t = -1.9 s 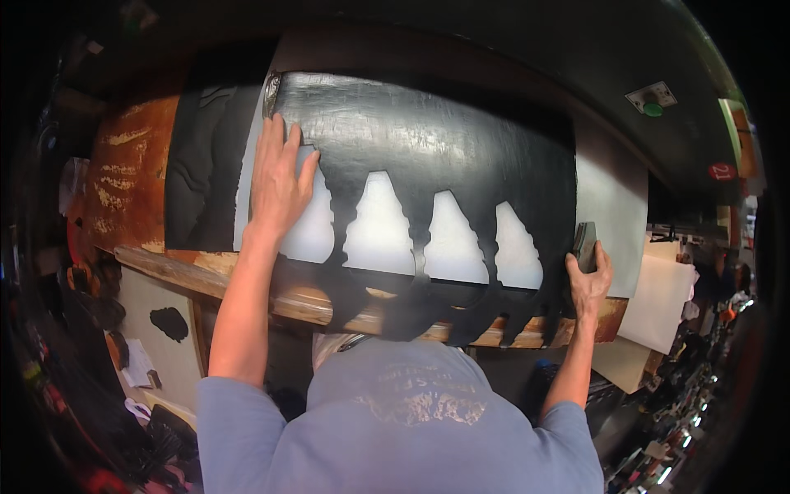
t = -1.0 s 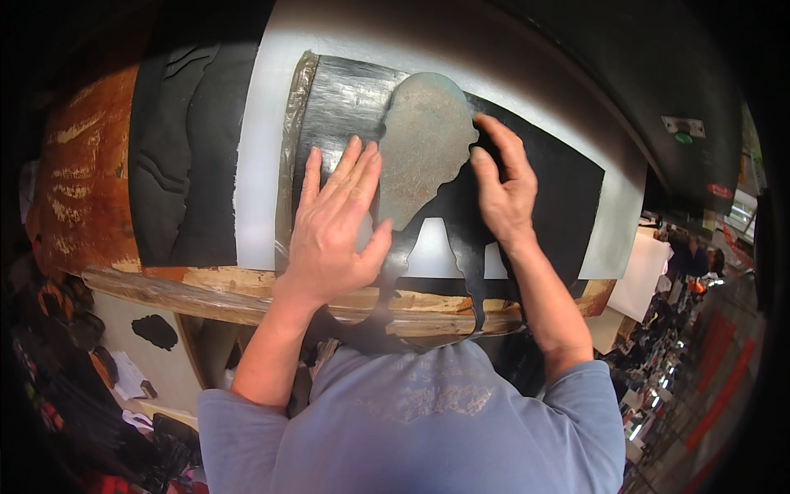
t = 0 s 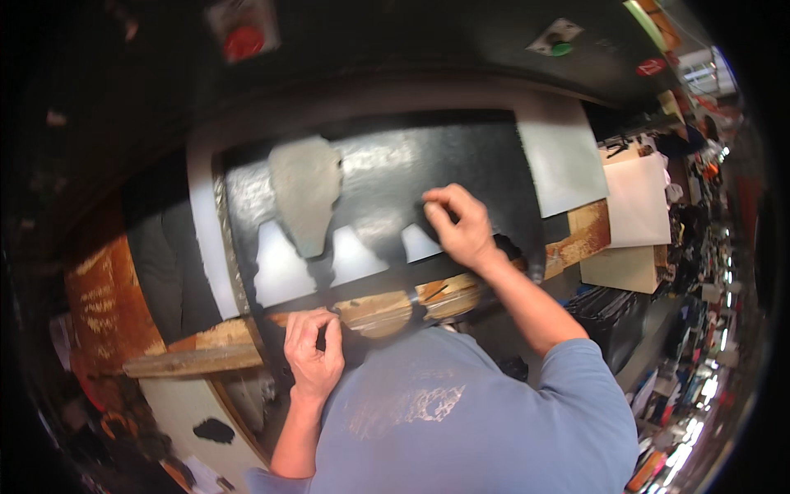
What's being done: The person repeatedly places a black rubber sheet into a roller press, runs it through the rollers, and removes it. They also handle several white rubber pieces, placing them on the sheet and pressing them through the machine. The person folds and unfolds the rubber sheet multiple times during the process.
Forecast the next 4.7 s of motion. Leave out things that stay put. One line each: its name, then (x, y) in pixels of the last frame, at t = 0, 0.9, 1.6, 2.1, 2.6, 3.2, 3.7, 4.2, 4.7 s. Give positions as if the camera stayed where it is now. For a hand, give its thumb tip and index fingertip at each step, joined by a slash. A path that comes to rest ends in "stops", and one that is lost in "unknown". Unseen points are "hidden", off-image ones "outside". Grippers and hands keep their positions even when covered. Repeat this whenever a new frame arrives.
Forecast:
sole-shaped metal cutting die: (305, 189) (305, 189) (305, 189) (299, 184) (379, 172) (362, 179) (351, 176) (341, 174) (331, 171)
black rubber sheet with cutouts: (377, 204) (395, 239) (362, 225) (385, 209) (363, 236) (380, 234) (402, 242) (395, 232) (385, 237)
wooden sliding press table with white cutting board: (370, 272) (381, 256) (348, 280) (356, 281) (356, 281) (370, 274) (399, 271) (401, 266) (377, 275)
left hand: (333, 318)/(332, 319) (315, 295)/(301, 292) (328, 305)/(311, 296) (269, 217)/(264, 183) (278, 220)/(273, 192) (353, 306)/(352, 310) (342, 287)/(339, 282) (364, 284)/(360, 282) (345, 297)/(344, 289)
right hand: (428, 204)/(427, 198) (481, 214)/(481, 223) (399, 236)/(406, 219) (288, 221)/(298, 155) (364, 214)/(374, 167) (369, 190)/(391, 150) (547, 173)/(542, 172) (474, 216)/(474, 215) (336, 215)/(365, 158)

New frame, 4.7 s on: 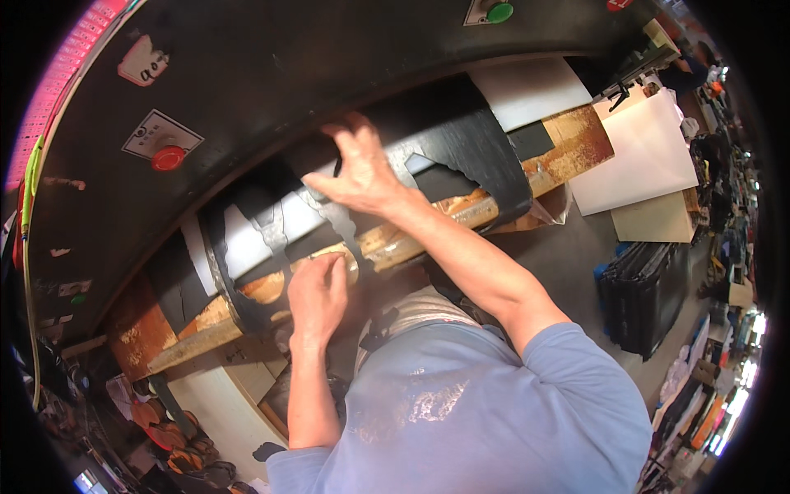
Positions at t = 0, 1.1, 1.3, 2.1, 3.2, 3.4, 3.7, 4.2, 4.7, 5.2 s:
sole-shaped metal cutting die: (315, 154) (352, 112) (347, 113) hidden (317, 172) (321, 175) (371, 159) (384, 154) (382, 153) hidden
black rubber sheet with cutouts: (370, 198) (339, 186) (333, 183) (357, 195) (333, 222) (321, 234) (354, 234) (347, 233) (333, 226) (345, 240)
wooden sliding press table with white cutting board: (364, 235) (344, 223) (344, 223) (364, 219) (341, 247) (372, 262) (372, 262) (372, 262) (369, 257) (377, 253)
left hand: (337, 263)/(336, 256) (280, 198)/(270, 174) (300, 242)/(299, 228) (318, 230)/(310, 232) (309, 265)/(306, 270) (306, 223)/(297, 195) (321, 217)/(302, 190) (290, 209)/(279, 184) (331, 291)/(331, 282) (354, 274)/(350, 281)
right hand: (310, 180)/(327, 123) (351, 156)/(354, 120) (346, 155)/(349, 118) (474, 100)/(473, 101) (310, 188)/(327, 142) (320, 205)/(329, 160) (385, 200)/(383, 145) (407, 192)/(393, 159) (397, 189)/(409, 136) (455, 108)/(460, 107)

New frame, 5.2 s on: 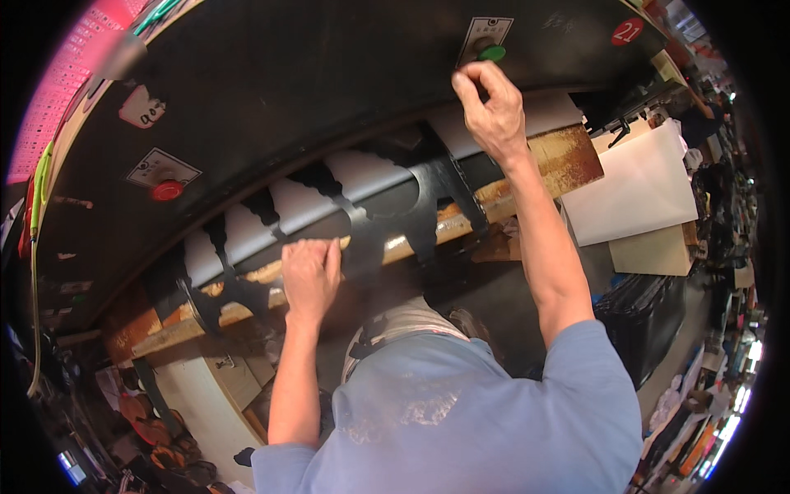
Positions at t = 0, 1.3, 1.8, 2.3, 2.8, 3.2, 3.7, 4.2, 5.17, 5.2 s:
sole-shaped metal cutting die: hidden (404, 173) (404, 176) (438, 169) (431, 180) stops
black rubber sheet with cutouts: (333, 204) (331, 240) (312, 254) (295, 286) (276, 285) (256, 286) (272, 276) (286, 272) (272, 293) (272, 292)
wooden sliding press table with white cutting board: (364, 216) (352, 272) (361, 311) stops
bunch of black rubber sole pieces: (227, 174) (227, 174) (227, 174) (227, 174) (203, 271) (234, 199) (312, 146) (384, 120) (242, 238) (241, 237)
left hand: (338, 242)/(333, 249) (370, 299)/(361, 304) (245, 304)/(220, 295) (223, 298)/(218, 296) (217, 284)/(226, 275) (230, 304)/(222, 289) (260, 295)/(271, 285) (239, 312)/(250, 305) (258, 280)/(272, 268) (259, 281)/(273, 268)
right hand: (456, 73)/(460, 73) (414, 194)/(426, 143) (421, 210)/(424, 151) (410, 192)/(416, 160) (240, 295)/(228, 265) (261, 171)/(273, 191) (347, 112)/(338, 122) (413, 105)/(409, 112) (281, 266)/(274, 243) (279, 260)/(275, 239)

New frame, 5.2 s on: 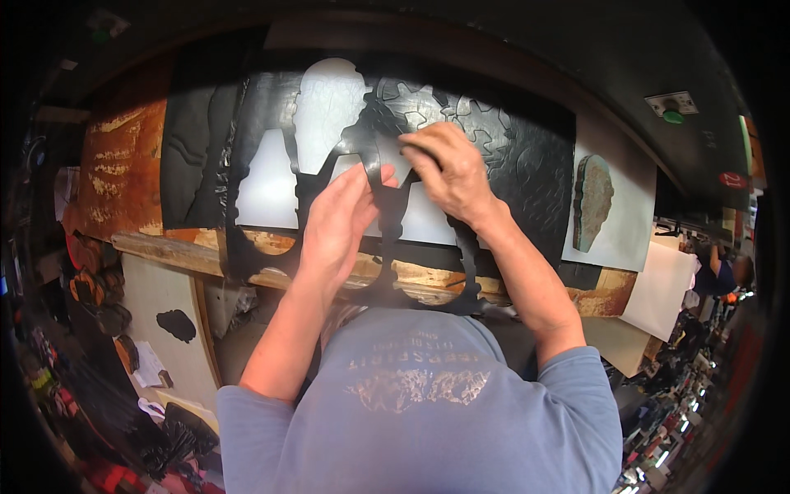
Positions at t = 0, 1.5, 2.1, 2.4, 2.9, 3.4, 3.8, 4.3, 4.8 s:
black rubber sheet with cutouts: (395, 204) (443, 173) (485, 198) (485, 198) (485, 218) (465, 219) (451, 218) (385, 189) (389, 168)
bunch of black rubber sole pieces: (405, 111) (490, 135) (558, 161) (548, 181) (547, 188) (546, 189) (588, 169) (552, 195) (246, 179)
left hand: (361, 172)/(378, 165) (440, 204)/(458, 209) (481, 230)/(491, 235) (504, 225)/(511, 234) (514, 225)/(522, 239) (515, 221)/(522, 240) (518, 232)/(526, 233) (514, 204)/(512, 201) (252, 215)/(252, 217)
right hand: (400, 162)/(408, 135) (486, 177)/(485, 162) (572, 199)/(583, 181) (549, 242)/(554, 219) (547, 254)/(553, 228) (539, 265)/(551, 229) (630, 197)/(623, 196) (555, 262)/(577, 232) (483, 180)/(480, 163)

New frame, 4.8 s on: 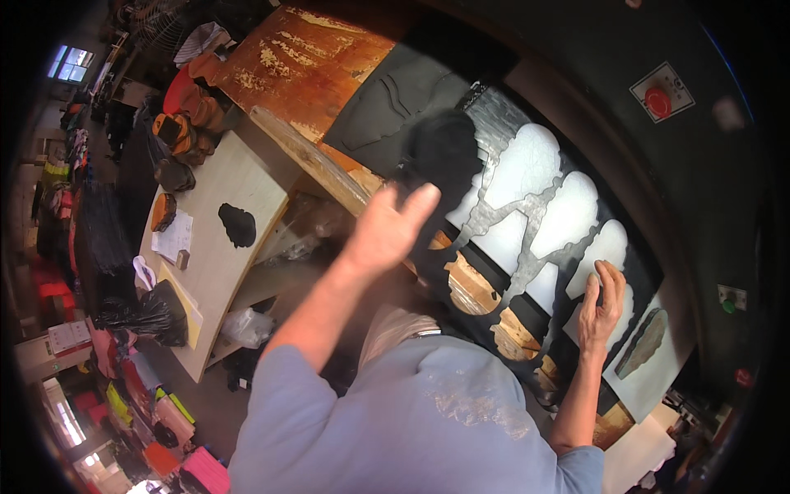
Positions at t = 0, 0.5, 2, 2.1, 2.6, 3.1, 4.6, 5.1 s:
black rubber sheet with cutouts: (531, 228) (522, 244) (520, 263) (516, 257) (462, 322) (501, 483) outside hidden
bunch of black rubber sole pieces: (441, 161) (224, 175) hidden hidden hidden hidden hidden hidden
left hand: (430, 191)/(414, 191) (213, 183)/(217, 175) (442, 175)/(444, 138) (433, 150)/(429, 116) (477, 176)/(476, 171) (585, 438)/(592, 424) outside/(493, 492) outside
right hand: (591, 279)/(596, 266) (601, 278)/(603, 269) (592, 305)/(629, 299) (585, 304)/(625, 296) (519, 402)/(522, 414) outside (433, 493)/(431, 491) outside

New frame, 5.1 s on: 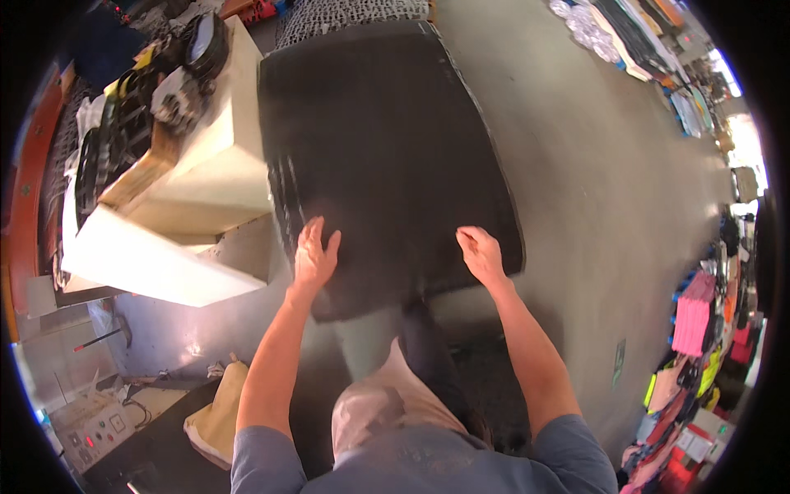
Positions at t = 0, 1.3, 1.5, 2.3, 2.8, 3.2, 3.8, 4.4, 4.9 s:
uncut black rubber sheet: (385, 167) (376, 147) (385, 161) (405, 216) (442, 288) (430, 333) (499, 358) outside (219, 486)
left hand: (336, 236)/(320, 216) (363, 186)/(332, 160) (362, 183)/(332, 156) (348, 262)/(333, 260) (353, 309)/(352, 301) (365, 302)/(364, 284) (338, 317)/(331, 278) outside/(291, 454) outside
right hand: (458, 234)/(461, 231) (363, 57)/(381, 58) (374, 87)/(389, 88) (445, 273)/(451, 266) (513, 391)/(516, 388) outside/(506, 492) outside outside unknown

